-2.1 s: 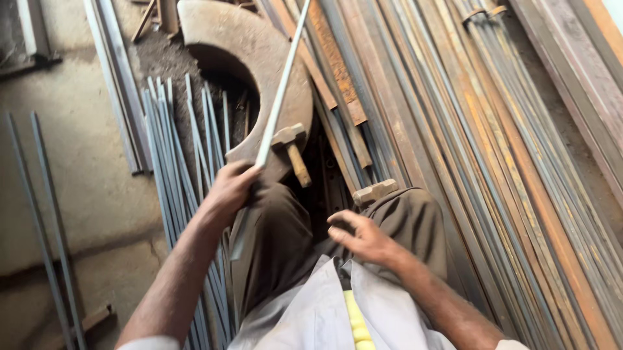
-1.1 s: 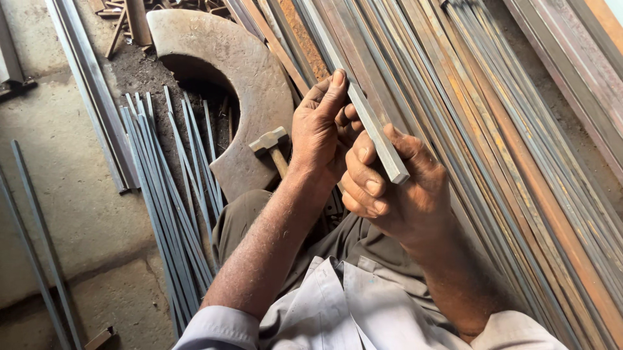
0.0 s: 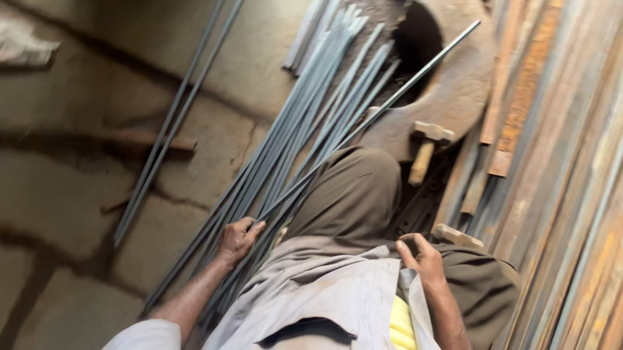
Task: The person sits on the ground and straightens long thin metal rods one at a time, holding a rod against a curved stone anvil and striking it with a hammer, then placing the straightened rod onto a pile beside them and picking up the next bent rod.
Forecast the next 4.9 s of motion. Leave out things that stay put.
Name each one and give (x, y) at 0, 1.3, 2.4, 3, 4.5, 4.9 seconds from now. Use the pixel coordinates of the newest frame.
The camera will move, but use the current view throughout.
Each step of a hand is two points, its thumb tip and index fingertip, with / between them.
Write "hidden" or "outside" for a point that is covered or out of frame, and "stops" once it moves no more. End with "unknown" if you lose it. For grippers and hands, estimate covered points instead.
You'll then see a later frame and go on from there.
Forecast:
thin grey square metal rod: (336, 154) (151, 141) (177, 79) stops
thin grey square metal rod: hidden hidden (266, 141) (305, 171) (242, 187) (242, 188)
wooden-handled hammer: (427, 144) (427, 144) (427, 144) (427, 144) (489, 119) (501, 87)
left hand: (262, 224)/(255, 227) (164, 178)/(141, 169) (235, 181)/(236, 193) (240, 206)/(239, 212) (189, 205)/(177, 218) (191, 201)/(172, 225)
right hand: (400, 246)/(402, 244) (400, 270)/(406, 253) (379, 246)/(384, 238) (387, 104)/(368, 103) (443, 128)/(447, 130) (475, 121)/(475, 121)

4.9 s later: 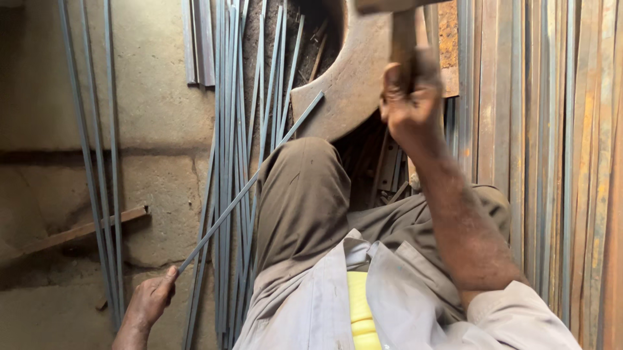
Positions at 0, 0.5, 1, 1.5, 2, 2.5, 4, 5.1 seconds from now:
thin grey square metal rod: (216, 226) (216, 224) (217, 224) (218, 219) (62, 172) (86, 202) (221, 219) (227, 220)
wooden-handled hammer: (403, 24) (358, 49) (366, 58) (342, 83) (360, 122) (361, 124) (350, 120) (334, 83)
left hand: (173, 267)/(169, 297) (180, 263)/(174, 290) (180, 256)/(175, 285) (179, 260)/(172, 288) (76, 244)/(103, 260) outside/(16, 245) (207, 234)/(200, 250) (209, 238)/(208, 249)
right hand: (392, 74)/(393, 73) (355, 93)/(360, 90) (359, 96)/(358, 98) (342, 109)/(355, 104) (351, 141)/(352, 151) (346, 145)/(349, 152) (356, 121)/(354, 133) (332, 105)/(345, 107)

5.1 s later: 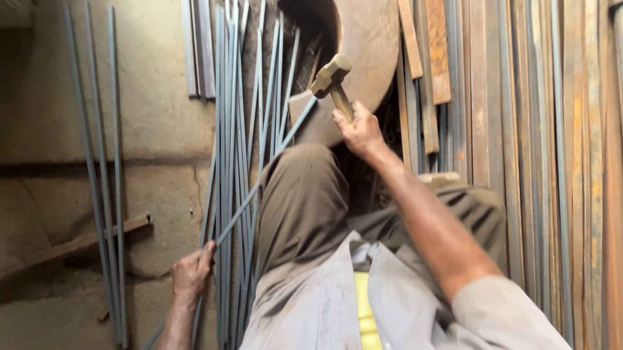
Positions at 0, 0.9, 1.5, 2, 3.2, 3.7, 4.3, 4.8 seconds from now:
thin grey square metal rod: (230, 227) (270, 170) (294, 120) (313, 98) (534, 56) (501, 47) (290, 124) (285, 145)
wooden-handled hammer: (335, 86) (358, 120) (381, 119) (393, 132) (393, 132) (393, 132) (393, 132) (353, 108)
left hand: (212, 244)/(211, 256) (254, 209)/(249, 208) (258, 179)/(261, 175) (301, 120)/(299, 131) (501, 54)/(506, 59) outside (279, 138)/(271, 148) (253, 189)/(255, 197)
right hand: (332, 111)/(344, 112) (353, 139)/(356, 149) (366, 177)/(373, 163) (378, 206)/(382, 194) (579, 124)/(526, 120) (551, 151)/(515, 161) (377, 190)/(376, 183) (361, 123)/(355, 135)

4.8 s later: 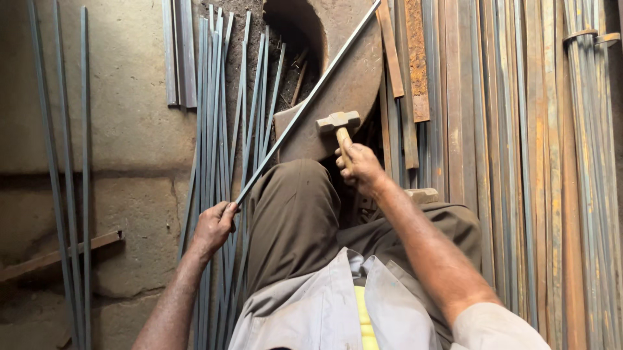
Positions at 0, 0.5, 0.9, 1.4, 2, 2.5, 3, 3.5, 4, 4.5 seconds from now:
thin grey square metal rod: (268, 158) (266, 164) (250, 185) (237, 198) (242, 197) (252, 173) (287, 120) (404, 128) (489, 116) (497, 117)
wooden-handled hammer: (341, 131) (352, 54) (366, 35) (347, 39) (351, 21) (354, 102) (357, 121) stops
left hand: (234, 203)/(236, 212) (233, 208)/(238, 216) (213, 238)/(212, 234) (206, 248)/(204, 242) (192, 280)/(189, 273) (210, 242)/(208, 234) (235, 191)/(235, 186) (397, 135)/(407, 137) (468, 104)/(481, 113) (476, 99)/(491, 108)
right hand: (345, 140)/(338, 151) (343, 92)/(350, 91) (366, 91)/(367, 94) (341, 85)/(346, 86) (345, 76)/(354, 79) (344, 128)/(346, 139) (356, 197)/(359, 189) (409, 216)/(380, 225) (539, 198)/(477, 208) (544, 191)/(495, 215)

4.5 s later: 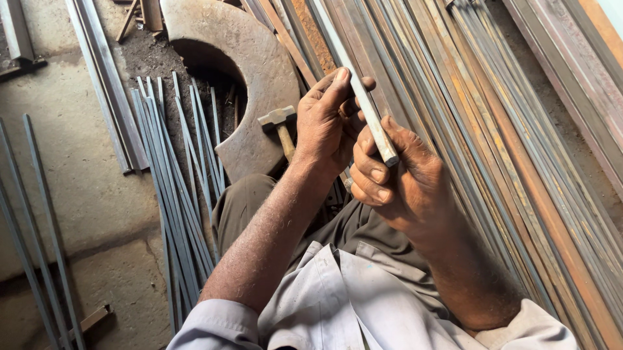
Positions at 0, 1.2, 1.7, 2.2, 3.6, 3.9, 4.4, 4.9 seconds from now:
thin grey square metal rod: (350, 76) (228, 181) (230, 178) (229, 178) (343, 82) (349, 72) stops
wooden-handled hammer: (281, 127) (278, 127) (266, 90) (262, 91) (281, 135) stops
left hand: (340, 70)/(360, 73) (201, 240)/(206, 244) (200, 239)/(205, 244) (200, 240)/(206, 247) (335, 87)/(353, 84) (339, 73)/(355, 78) (343, 71)/(360, 81) (344, 74)/(358, 82)
right hand: (398, 117)/(370, 149) (281, 149)/(300, 142) (284, 112)/(290, 117) (274, 131)/(282, 126) (387, 128)/(347, 141) (392, 112)/(354, 124) (398, 107)/(359, 119) (350, 94)/(364, 73)

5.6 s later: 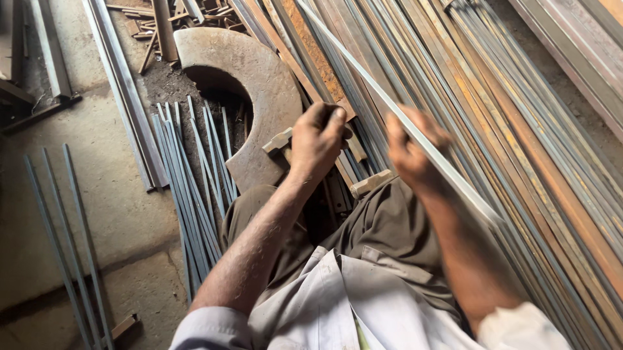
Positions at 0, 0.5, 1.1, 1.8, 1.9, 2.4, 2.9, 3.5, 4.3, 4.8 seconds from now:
thin grey square metal rod: (404, 122) (474, 194) (314, 189) (223, 234) (223, 234) (224, 233) (224, 236) (232, 244) (234, 220) (239, 172)
wooden-handled hammer: (281, 145) (281, 145) (281, 145) (285, 148) (283, 148) (255, 67) (263, 73) (260, 80) (284, 152) (284, 154)
left hand: (342, 110)/(344, 117) (406, 123)/(407, 121) (313, 194)/(297, 198) (222, 231)/(223, 239) (223, 232)/(224, 239) (222, 235)/(223, 245) (222, 241)/(221, 250) (227, 247)/(237, 261) (224, 279)/(219, 276) (224, 231)/(225, 226)
right hand: (394, 113)/(394, 111) (519, 240)/(518, 229) (456, 149)/(454, 157) (299, 169)/(303, 170) (299, 167)/(303, 170) (290, 114)/(294, 111) (281, 112)/(289, 111) (269, 112)/(280, 113) (305, 175)/(311, 172) (318, 200)/(321, 186)

